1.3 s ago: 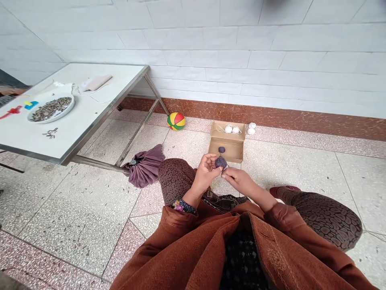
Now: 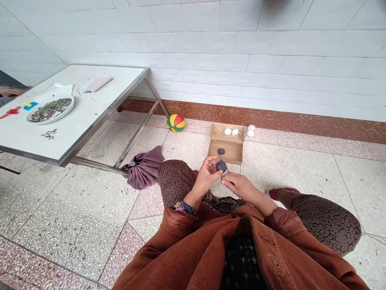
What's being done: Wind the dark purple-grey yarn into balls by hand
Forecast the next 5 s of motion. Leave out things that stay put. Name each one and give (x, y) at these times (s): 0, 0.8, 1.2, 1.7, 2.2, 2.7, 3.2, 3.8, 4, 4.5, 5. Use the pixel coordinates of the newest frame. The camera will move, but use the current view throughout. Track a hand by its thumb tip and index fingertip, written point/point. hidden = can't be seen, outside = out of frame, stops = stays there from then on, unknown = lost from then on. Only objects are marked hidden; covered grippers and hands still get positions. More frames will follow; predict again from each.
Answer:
dark purple-grey yarn ball: (221, 166) (220, 167) (223, 169) (228, 177) (224, 174) (221, 172) (222, 171) (230, 176) (229, 175) (228, 174) (222, 171)
left hand: (224, 171)/(218, 158) (223, 174)/(217, 158) (225, 177)/(220, 158) (229, 186)/(228, 161) (225, 183)/(223, 163) (223, 179)/(218, 160) (223, 178)/(218, 159) (232, 182)/(228, 172) (234, 183)/(229, 171) (232, 180)/(228, 170) (226, 175)/(222, 167)
right hand: (222, 181)/(223, 186) (224, 183)/(224, 185) (228, 172)/(227, 176) (230, 166)/(229, 170) (227, 180)/(226, 182) (222, 190)/(222, 194) (224, 183)/(225, 188) (232, 168)/(229, 172) (232, 169)/(229, 172) (234, 168)/(233, 172) (226, 182)/(226, 186)

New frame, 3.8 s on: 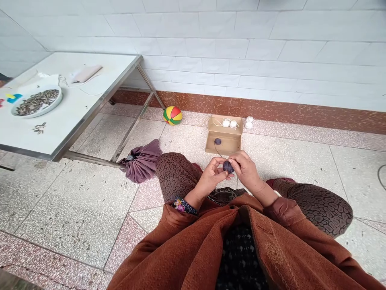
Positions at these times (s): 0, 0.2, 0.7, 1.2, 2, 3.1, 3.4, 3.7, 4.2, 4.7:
dark purple-grey yarn ball: (228, 167) (227, 166) (226, 165) (220, 162) (222, 166) (224, 155) (223, 146) (230, 149) (228, 143) (223, 140)
left hand: (230, 173)/(226, 163) (232, 173)/(227, 162) (230, 170)/(226, 162) (224, 166)/(219, 158) (224, 170)/(220, 164) (225, 162)/(219, 152) (226, 153)/(220, 144) (229, 156)/(225, 145) (231, 151)/(228, 141) (228, 146)/(223, 136)
right hand: (230, 159)/(227, 163) (229, 160)/(227, 163) (231, 159)/(231, 163) (224, 173)/(224, 177) (226, 179)/(225, 182) (224, 155)/(224, 160) (226, 159)/(223, 161) (229, 143)/(226, 147) (234, 140)/(231, 145) (230, 156)/(228, 160)

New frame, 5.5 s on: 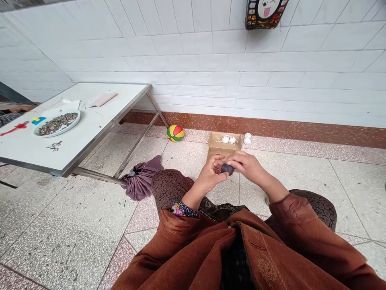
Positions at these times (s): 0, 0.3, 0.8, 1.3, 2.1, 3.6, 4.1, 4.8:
dark purple-grey yarn ball: (227, 168) (222, 168) (226, 175) (232, 180) (224, 173) (227, 178) (224, 176) (222, 176)
left hand: (230, 175)/(225, 160) (223, 171)/(223, 162) (229, 181)/(227, 167) (232, 186)/(233, 167) (227, 180)/(224, 168) (230, 185)/(226, 167) (228, 183)/(224, 174) (227, 183)/(221, 167)
right hand: (229, 162)/(227, 165) (226, 168)/(226, 173) (229, 172)/(226, 173) (231, 170)/(230, 174) (227, 174)/(226, 177) (229, 172)/(229, 176) (227, 179)/(225, 180) (228, 185)/(225, 187)

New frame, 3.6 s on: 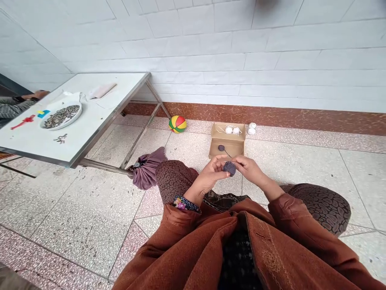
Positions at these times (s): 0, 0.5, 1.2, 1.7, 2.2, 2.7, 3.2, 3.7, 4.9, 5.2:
left hand: (231, 176)/(228, 158) (230, 173)/(226, 165) (229, 174)/(223, 157) (228, 170)/(225, 161) (233, 178)/(234, 160) (233, 173)/(234, 162) (233, 176)/(240, 163) (230, 171)/(233, 161) (231, 174)/(234, 164) (230, 174)/(227, 163)
right hand: (231, 162)/(231, 167) (229, 169)/(227, 171) (230, 176)/(226, 177) (228, 179)/(228, 183) (233, 163)/(231, 167) (233, 173)/(230, 175) (236, 166)/(233, 169) (236, 170)/(235, 174) (235, 169)/(232, 171) (231, 180)/(229, 183)

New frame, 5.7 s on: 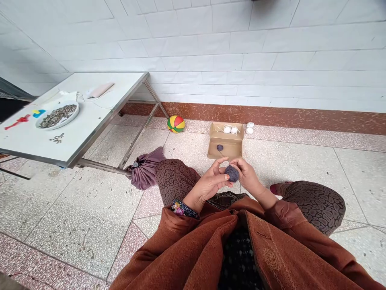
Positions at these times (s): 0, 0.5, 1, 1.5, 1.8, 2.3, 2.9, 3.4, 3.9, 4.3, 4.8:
dark purple-grey yarn ball: (231, 174) (225, 170) (224, 169) (230, 177) (222, 169) (228, 174) (228, 175) (219, 167) (217, 164) (226, 173) (221, 169)
left hand: (231, 177)/(230, 160) (230, 177)/(225, 162) (226, 172)/(226, 163) (233, 183)/(230, 162) (225, 171)/(221, 162) (230, 181)/(228, 163) (230, 181)/(228, 162) (223, 172)/(222, 162) (220, 168)/(221, 159) (228, 178)/(226, 157) (226, 175)/(226, 160)
right hand: (232, 163)/(230, 167) (230, 180)/(230, 183) (230, 168)/(228, 171) (229, 165)/(228, 168) (225, 178)/(226, 183) (230, 164)/(229, 168) (226, 165)/(225, 169) (224, 177)/(222, 179) (222, 174)/(223, 178) (228, 161)/(228, 164) (226, 167)/(224, 170)

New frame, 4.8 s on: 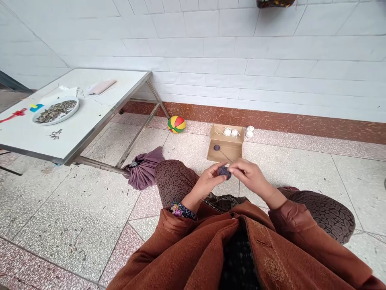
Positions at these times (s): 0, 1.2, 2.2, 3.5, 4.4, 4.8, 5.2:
left hand: (229, 178)/(229, 163) (224, 173)/(229, 164) (231, 178)/(233, 166) (226, 173)/(226, 164) (226, 176)/(219, 161) (228, 179)/(222, 158) (229, 187)/(227, 162)
right hand: (229, 170)/(227, 173) (230, 174)/(228, 177) (232, 172)/(230, 174) (230, 177)/(228, 180) (226, 189)/(225, 191) (228, 173)/(227, 178) (231, 172)/(228, 175)

